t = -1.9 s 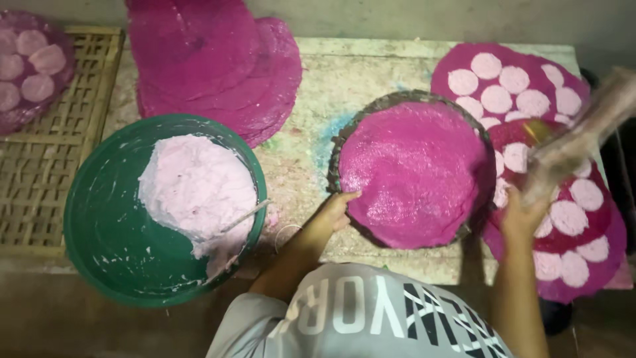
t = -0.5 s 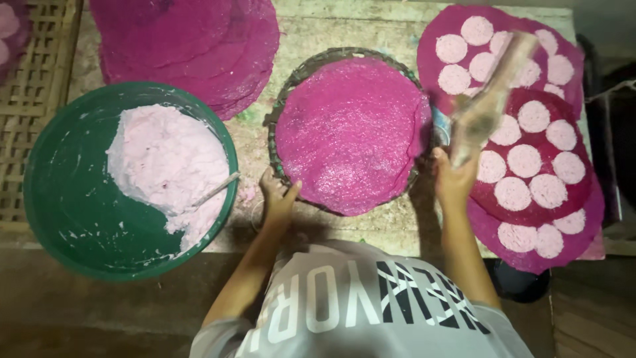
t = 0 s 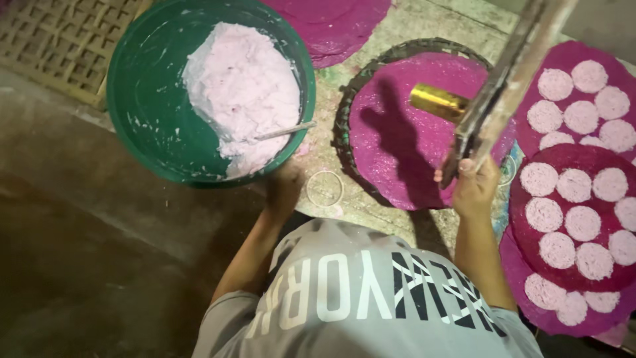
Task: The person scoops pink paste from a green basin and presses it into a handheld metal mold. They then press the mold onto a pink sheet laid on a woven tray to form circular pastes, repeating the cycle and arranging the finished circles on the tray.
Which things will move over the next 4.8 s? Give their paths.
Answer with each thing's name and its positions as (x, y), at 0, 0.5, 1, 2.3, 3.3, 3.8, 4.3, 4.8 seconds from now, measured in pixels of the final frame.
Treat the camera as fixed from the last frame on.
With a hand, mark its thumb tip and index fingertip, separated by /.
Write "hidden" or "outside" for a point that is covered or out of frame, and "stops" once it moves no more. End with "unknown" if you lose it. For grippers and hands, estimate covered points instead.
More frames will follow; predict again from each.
wooden-handled press mold with brass cylinder: (482, 117) (515, 145) (346, 246) (135, 149) (189, 158) (183, 154) (152, 134) (161, 115)
white plastic ring: (324, 188) (352, 161) (400, 170) stops
paste spatula: (283, 131) (283, 131) (283, 131) (258, 124) (254, 131) (232, 147) (216, 122) (239, 106)
left hand: (310, 176)/(296, 162) (336, 158)/(331, 157) (347, 253)/(380, 218) (158, 139)/(119, 122) (202, 157)/(176, 126) (210, 158)/(186, 126) (188, 135)/(140, 103) (176, 117)/(146, 92)
right hand: (468, 162)/(456, 151) (496, 187)/(484, 170) (393, 234)/(405, 207) (278, 125)/(267, 121) (277, 142)/(256, 131) (259, 147)/(243, 132) (263, 137)/(225, 119) (249, 128)/(232, 108)

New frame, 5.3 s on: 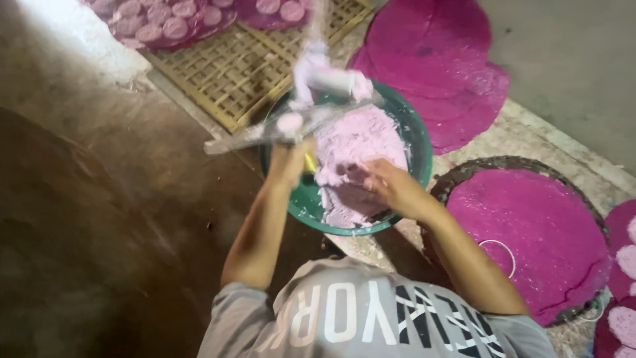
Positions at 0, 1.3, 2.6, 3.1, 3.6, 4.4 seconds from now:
wooden-handled press mold with brass cylinder: (296, 117) (526, 297) (515, 257) (510, 243) (516, 245) (597, 279)
paste spatula: (353, 177) (347, 199) stops
left hand: (315, 141)/(315, 131) (501, 305)/(515, 278) (461, 185)/(467, 195) (465, 172)/(469, 181) (470, 178)/(476, 185) (456, 245)/(460, 235)
right hand: (372, 176)/(361, 156) (575, 327)/(588, 315) (545, 279)/(534, 314) (534, 269)/(523, 281) (543, 272)/(535, 298) (621, 331)/(573, 295)

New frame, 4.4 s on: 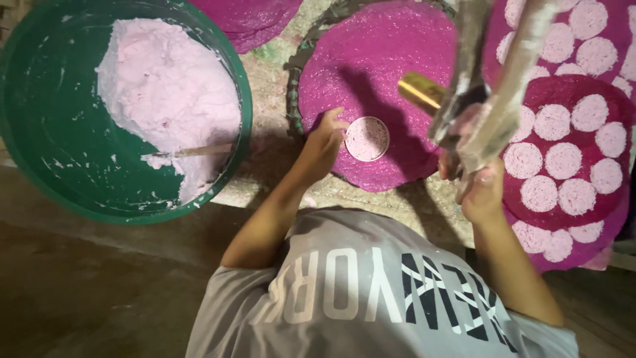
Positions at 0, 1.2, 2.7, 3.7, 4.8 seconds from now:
wooden-handled press mold with brass cylinder: (469, 114) (494, 132) (327, 76) (282, 298) (72, 175)
white plastic ring: (367, 138) (337, 105) (333, 113) stops
left hand: (338, 130)/(342, 112) (343, 128)/(323, 74) (245, 26)/(258, 41) (288, 315)/(295, 288) (108, 167)/(93, 162)
right hand: (491, 175)/(453, 139) (510, 187)/(472, 149) (358, 80)/(378, 93) (336, 295)/(344, 203) (226, 161)/(211, 138)

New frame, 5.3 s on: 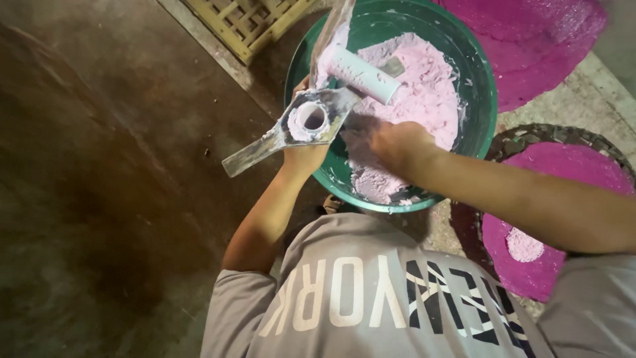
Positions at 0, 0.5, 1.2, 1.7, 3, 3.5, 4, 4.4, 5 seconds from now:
wooden-handled press mold with brass cylinder: (313, 111) (319, 107) (388, 167) (388, 152) (371, 98) (427, 152) (526, 271) (578, 258) (549, 224)
paste spatula: (363, 129) (404, 173) (426, 185) (429, 178) (400, 141) (406, 154) (412, 165) stops
left hand: (341, 115)/(325, 91) (347, 113)/(327, 78) (399, 165)/(406, 134) (394, 164)/(402, 120) (389, 92)/(344, 33) (417, 181)/(435, 169) (488, 267)/(504, 250) (562, 274)/(572, 256) (530, 137)/(539, 148)
right hand: (385, 150)/(355, 137) (423, 185)/(405, 177) (460, 209)/(450, 190) (472, 203)/(468, 190) (419, 173)/(417, 145) (537, 173)/(545, 117) (570, 320)/outside outside/(549, 282) (574, 261)/(530, 283)

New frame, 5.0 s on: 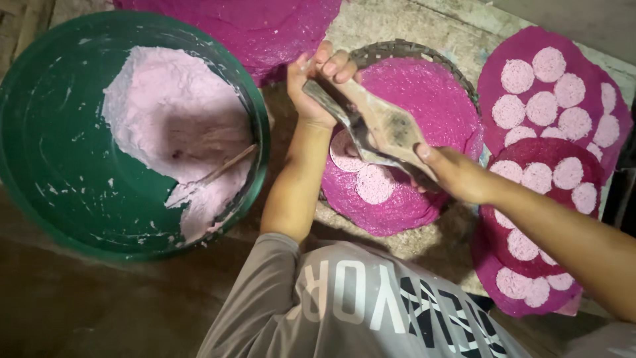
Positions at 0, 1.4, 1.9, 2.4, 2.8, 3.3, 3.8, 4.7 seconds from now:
wooden-handled press mold with brass cylinder: (383, 129) (451, 161) (480, 169) (490, 162) (489, 172) (496, 185) (417, 165) (390, 128)
white plastic ring: (350, 151) (347, 146) (344, 145) (361, 100) (354, 103) (359, 142) (361, 144) (366, 147)
round magenta sheet: (401, 145) (401, 145) (401, 145) (401, 145) (401, 135) (412, 131) stops
left hand: (303, 60)/(318, 66) (329, 155)/(344, 134) (344, 170)/(333, 112) (353, 121)/(330, 63) (310, 127)/(306, 106) (361, 167)/(367, 115) (361, 103)/(395, 85) (318, 73)/(329, 82)
right hand: (425, 147)/(415, 181) (476, 208)/(431, 175) (499, 223)/(452, 178) (507, 221)/(459, 189) (508, 229)/(464, 186) (511, 244)/(469, 198) (461, 197)/(424, 204) (415, 141)/(429, 169)

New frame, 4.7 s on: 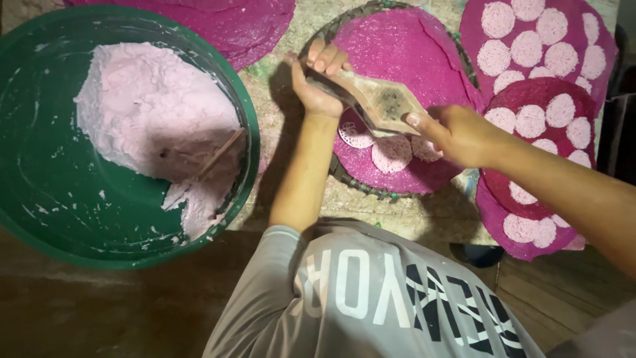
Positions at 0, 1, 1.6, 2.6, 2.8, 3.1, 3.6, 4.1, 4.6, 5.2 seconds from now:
wooden-handled press mold with brass cylinder: (383, 104) (383, 103) (457, 113) (441, 169) (398, 281) (342, 349) (127, 265) (33, 266) (3, 279) (124, 222)
white plastic ring: (358, 128) (358, 128) (363, 130) (365, 62) stops
paste spatula: (214, 161) (214, 161) (214, 161) (214, 161) (214, 161) (214, 161) (198, 170) (186, 176) (213, 217) (137, 223)
left hand: (299, 53)/(312, 62) (301, 43)/(312, 53) (365, 159)/(360, 102) (418, 195)/(449, 136) (381, 279)/(393, 252) (345, 329)/(358, 297) (159, 272)/(141, 250) (65, 244)/(6, 248) (35, 249)/outside (141, 216)/(122, 196)
right hand: (411, 117)/(427, 143) (409, 114)/(416, 133) (491, 168)/(447, 152) (462, 212)/(497, 172) (467, 253)/(475, 221) outside/(407, 316) (163, 207)/(139, 224) (213, 176)/(218, 167) (240, 217)/(210, 218) (174, 221)/(153, 207)

